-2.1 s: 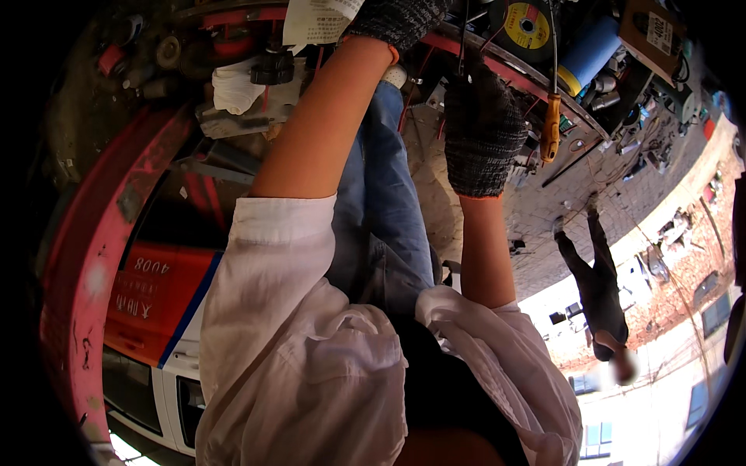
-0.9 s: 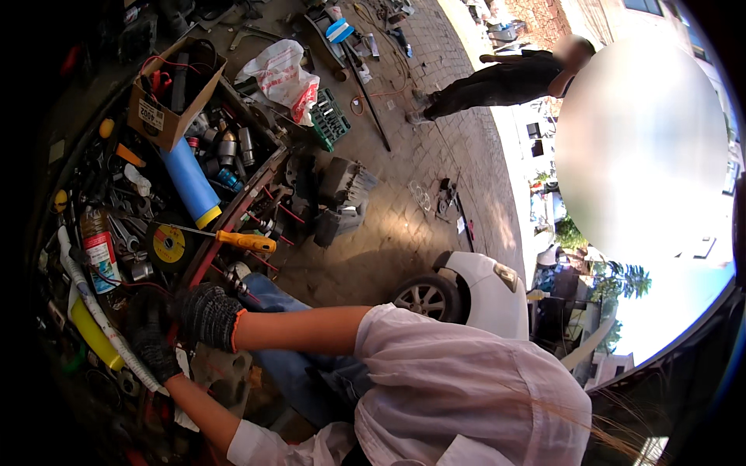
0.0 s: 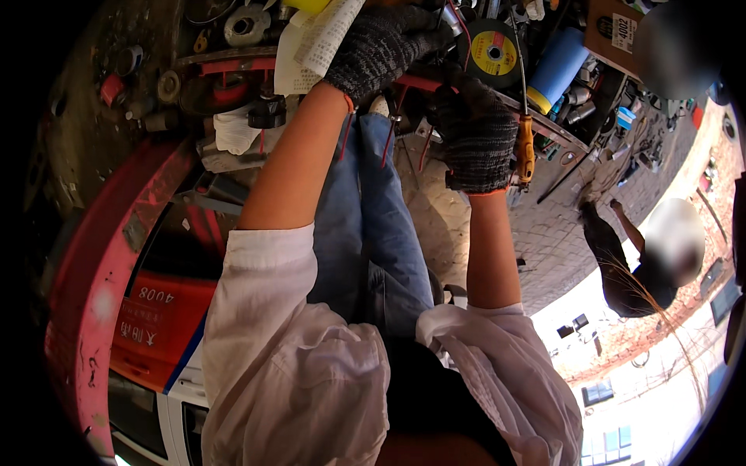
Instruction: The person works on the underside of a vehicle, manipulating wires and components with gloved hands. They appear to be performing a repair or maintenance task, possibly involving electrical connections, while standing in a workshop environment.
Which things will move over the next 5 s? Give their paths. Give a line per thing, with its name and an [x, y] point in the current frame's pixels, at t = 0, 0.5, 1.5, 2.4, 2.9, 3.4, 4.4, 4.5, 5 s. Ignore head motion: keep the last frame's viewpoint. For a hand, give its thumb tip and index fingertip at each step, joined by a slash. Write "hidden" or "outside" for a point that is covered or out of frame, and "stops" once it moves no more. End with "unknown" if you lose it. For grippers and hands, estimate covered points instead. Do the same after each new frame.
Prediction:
red and black wire pair: [463, 33] [451, 41] [450, 51] [445, 54] [437, 78] [457, 77] [454, 53] stops
small utility knife: hidden hidden hidden [435, 107] [453, 149] [450, 129] [443, 92] [435, 86] [435, 83]
left hand: [442, 43]/[438, 32] [442, 48]/[441, 39] [435, 51]/[442, 44] [414, 49]/[418, 41] [408, 51]/[421, 78] [459, 53]/[454, 55] [447, 50]/[442, 46] stops
right hand: [437, 99]/[442, 74] [422, 104]/[432, 72] [415, 100]/[423, 71] [432, 128]/[439, 102] [448, 160]/[439, 142] [475, 142]/[478, 137] [436, 110]/[450, 92] [431, 105]/[443, 84] [431, 104]/[442, 78]

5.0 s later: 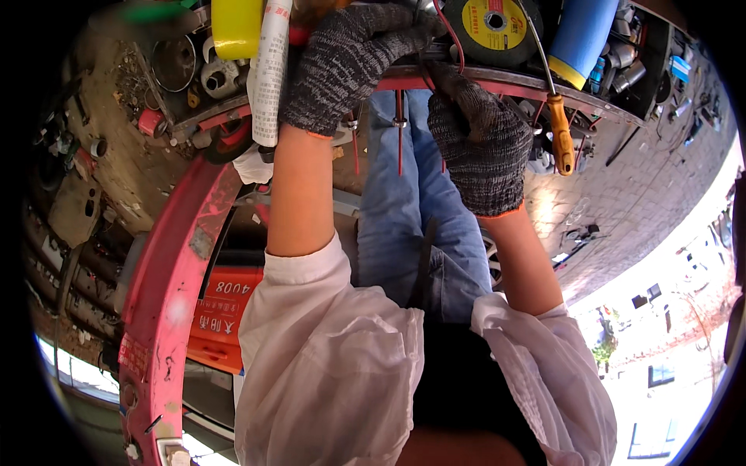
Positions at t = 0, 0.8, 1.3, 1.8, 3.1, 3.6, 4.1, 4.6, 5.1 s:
right hand: [430, 103]/[436, 69] [430, 101]/[431, 67] [429, 99]/[428, 64] [435, 111]/[428, 73] [431, 97]/[432, 59] [431, 96]/[431, 55] [430, 98]/[429, 66] [428, 104]/[427, 71] [429, 110]/[425, 74]

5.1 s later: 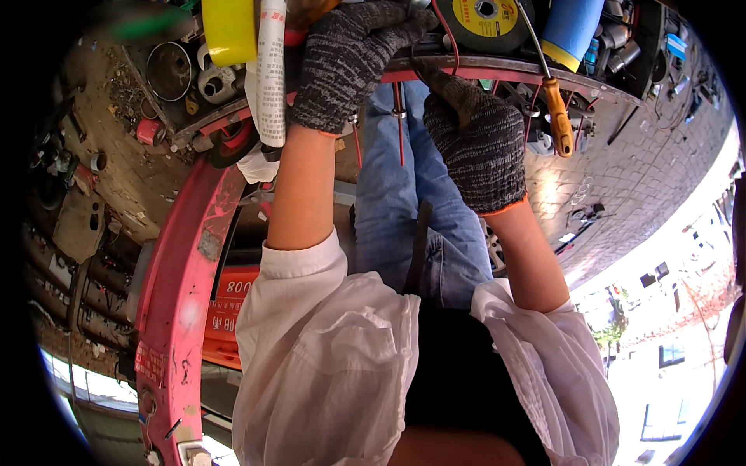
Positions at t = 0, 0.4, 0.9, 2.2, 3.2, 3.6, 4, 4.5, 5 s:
red and black wire pair: [445, 29] [440, 27] [449, 26] [460, 32] [460, 30] [462, 29] [472, 28] stops
left hand: [410, 33]/[414, 18] [406, 16]/[409, 6] [410, 14]/[413, 6] [422, 34]/[434, 15] [424, 27]/[432, 12] [420, 32]/[428, 14] [422, 31]/[428, 13] [427, 31]/[430, 13] [422, 26]/[426, 9]
right hand: [426, 100]/[420, 65] [421, 96]/[419, 59] [432, 102]/[425, 65] [433, 90]/[430, 53] [436, 86]/[434, 52] [434, 86]/[430, 52] [438, 91]/[434, 56] stops

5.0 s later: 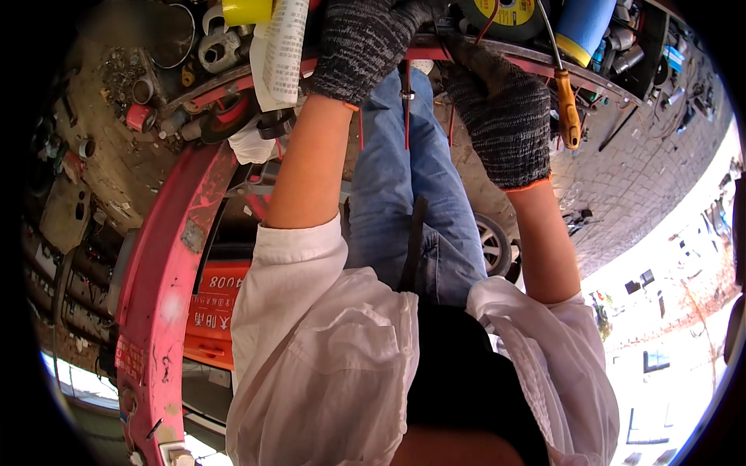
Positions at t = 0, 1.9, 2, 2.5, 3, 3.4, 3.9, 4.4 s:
red and black wire pair: [488, 21] [489, 18] [488, 21] [471, 24] [451, 23] [438, 33] [443, 56] [444, 42]
small utility knife: hidden [453, 56] [453, 59] [478, 65] [506, 73] [470, 98] [468, 85] [472, 83]
left hand: [437, 9]/outside [442, 6]/outside [444, 20]/outside [440, 12]/outside [438, 82]/[438, 58] [429, 106]/[422, 76] [447, 25]/outside [444, 13]/outside
right hand: [450, 75]/[447, 42] [451, 85]/[451, 45] [454, 87]/[453, 49] [515, 95]/[524, 57] [505, 99]/[507, 66] [469, 123]/[474, 93] [459, 128]/[461, 103] [472, 111]/[484, 78]

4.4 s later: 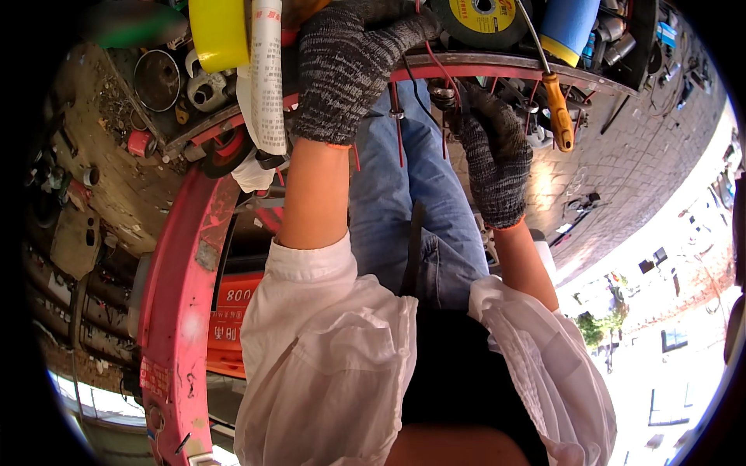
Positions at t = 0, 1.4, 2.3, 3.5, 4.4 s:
small utility knife: [459, 96] [473, 68] hidden hidden hidden
left hand: [422, 28]/[408, 14] [422, 34]/[426, 24] [413, 27]/[411, 15] [418, 15]/[407, 5] [425, 11]/[405, 1]
right hand: [462, 124]/[471, 89] [452, 104]/[461, 85] [435, 84]/[437, 53] [446, 80]/[439, 47] [464, 84]/[456, 57]

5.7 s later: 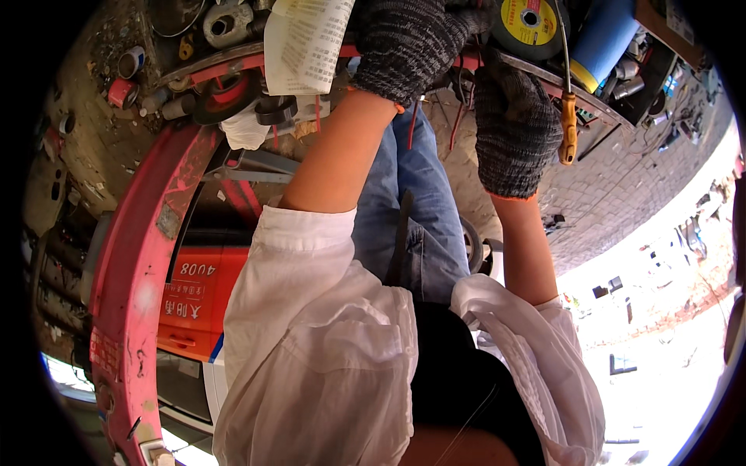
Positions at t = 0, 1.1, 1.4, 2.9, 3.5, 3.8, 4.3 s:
red and black wire pair: [469, 64] [471, 56] [471, 39] [461, 62] stops
left hand: [481, 23]/[474, 3] [488, 3]/outside outside [486, 36]/[480, 19] [471, 30]/[469, 13] [473, 31]/[470, 14] [474, 19]/[472, 4]

